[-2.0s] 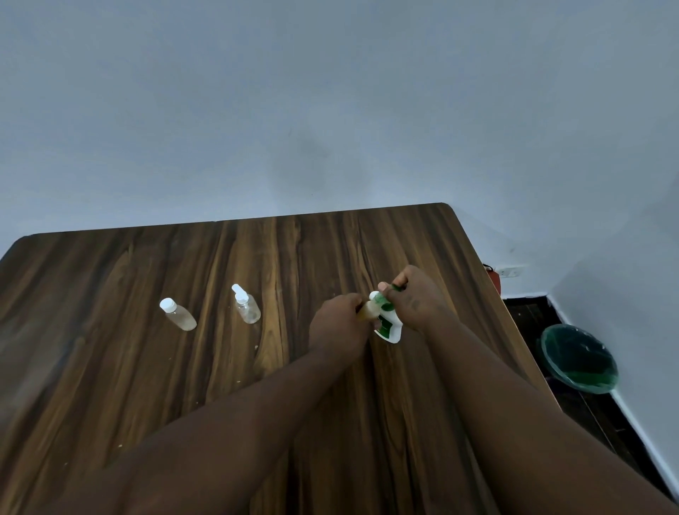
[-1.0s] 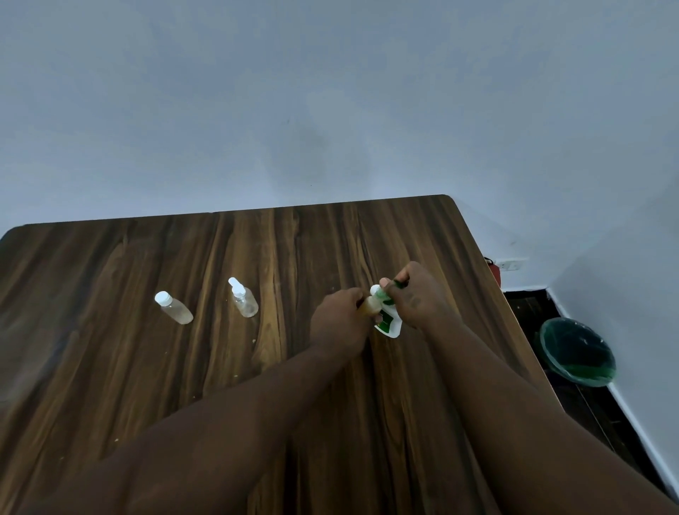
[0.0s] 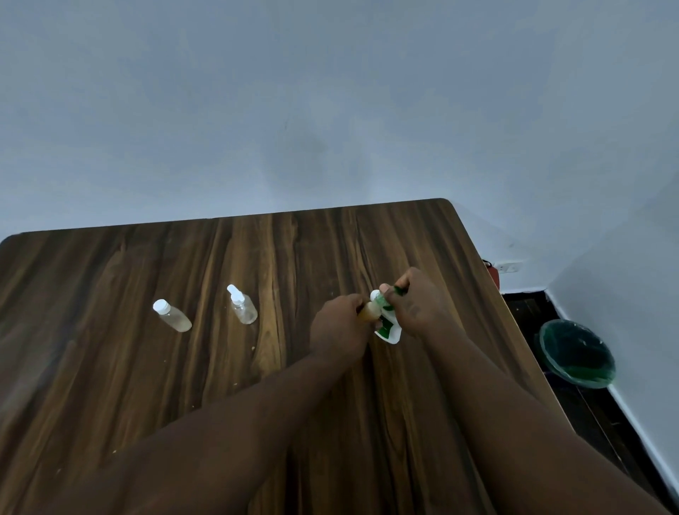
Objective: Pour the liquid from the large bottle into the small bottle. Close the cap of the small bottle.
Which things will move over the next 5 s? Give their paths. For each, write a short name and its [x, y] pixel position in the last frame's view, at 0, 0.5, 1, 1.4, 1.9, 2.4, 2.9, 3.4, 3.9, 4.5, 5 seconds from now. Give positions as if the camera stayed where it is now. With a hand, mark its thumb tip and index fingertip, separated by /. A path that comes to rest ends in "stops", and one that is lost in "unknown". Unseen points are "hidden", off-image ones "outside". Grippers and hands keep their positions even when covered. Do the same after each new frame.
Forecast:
small bottle of orange liquid: [369, 312] [370, 311] [369, 312] [368, 311] [369, 309] [366, 315] [323, 354] [261, 389] [222, 346] [194, 319] [207, 301]
small green cap: hidden hidden hidden hidden hidden hidden [307, 408] [290, 383] [186, 338] [107, 311] [149, 276]
left hand: [377, 318]/[373, 306] [378, 318]/[373, 309] [378, 320]/[372, 307] [378, 320]/[371, 309] [377, 315]/[371, 306] [371, 320]/[367, 310] [331, 364]/[325, 340] [264, 401]/[263, 377] [228, 367]/[227, 344] [199, 324]/[194, 298] [211, 303]/[205, 288]
right hand: [385, 283]/[398, 290] [386, 283]/[397, 290] [385, 283]/[397, 290] [384, 282]/[397, 290] [385, 280]/[395, 285] [382, 305]/[395, 282] [334, 373]/[336, 368] [290, 389]/[285, 367] [213, 340]/[190, 325] [115, 308]/[111, 258] [166, 292]/[151, 252]

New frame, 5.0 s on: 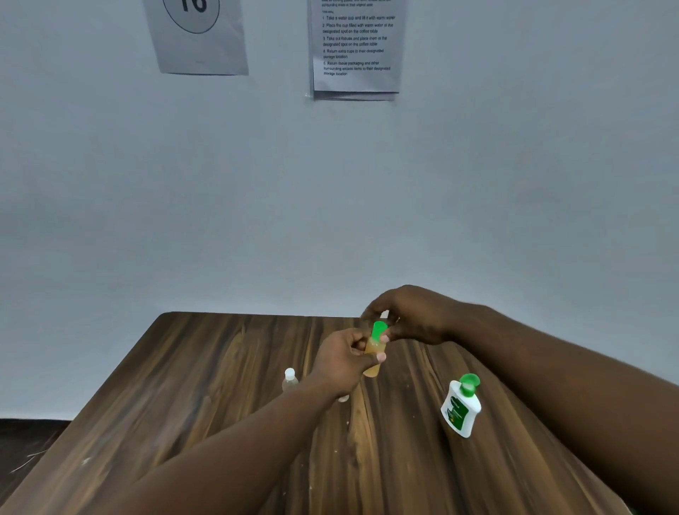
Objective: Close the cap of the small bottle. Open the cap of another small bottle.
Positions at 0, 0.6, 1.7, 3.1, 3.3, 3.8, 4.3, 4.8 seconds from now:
small bottle of orange liquid: [373, 357] [380, 349] [380, 390] stops
small green cap: [379, 329] [385, 319] [382, 372] stops
small clear pump bottle: [344, 398] [344, 398] [344, 398] [367, 483] [374, 494] [402, 480] [399, 456] [423, 420]
white pump cap with tube: [345, 372] [345, 372] [345, 372] [385, 462] [406, 474] [437, 461] [446, 452] [463, 480]
left hand: [382, 356]/[375, 348] [387, 348]/[383, 339] [345, 417]/[343, 402] [377, 478]/[375, 458] [389, 490]/[384, 476] [417, 477]/[414, 462] [415, 449]/[408, 441] [438, 422]/[429, 414]
right hand: [379, 340]/[366, 320] [376, 319]/[383, 317] [379, 374]/[382, 369] [379, 463]/[377, 461] [384, 459]/[401, 476] [411, 449]/[423, 457] [442, 458]/[446, 451] [465, 494]/[461, 470]

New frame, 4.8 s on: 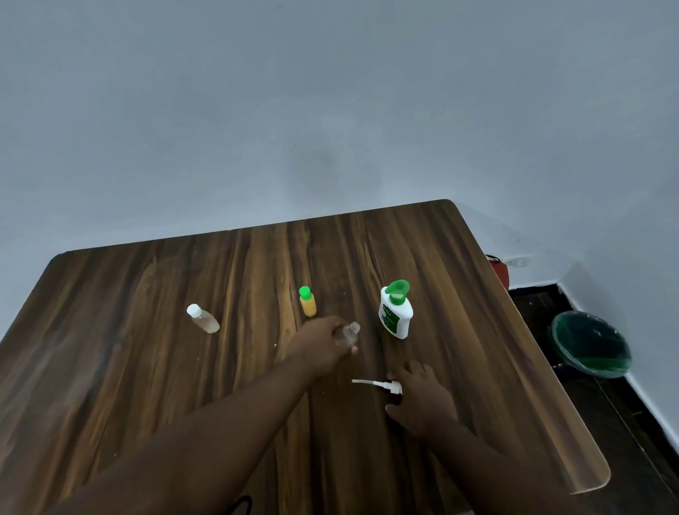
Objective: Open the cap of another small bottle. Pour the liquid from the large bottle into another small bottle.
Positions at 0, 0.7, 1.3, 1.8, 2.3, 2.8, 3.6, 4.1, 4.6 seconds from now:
small clear pump bottle: [347, 336] [375, 307] stops
left hand: [357, 341]/[349, 332] [381, 312]/[372, 306] [383, 307]/[375, 294] [381, 310]/[376, 303] stops
right hand: [388, 404]/[388, 379] [392, 279]/[408, 290] [389, 277]/[402, 277] [390, 282]/[402, 285] stops

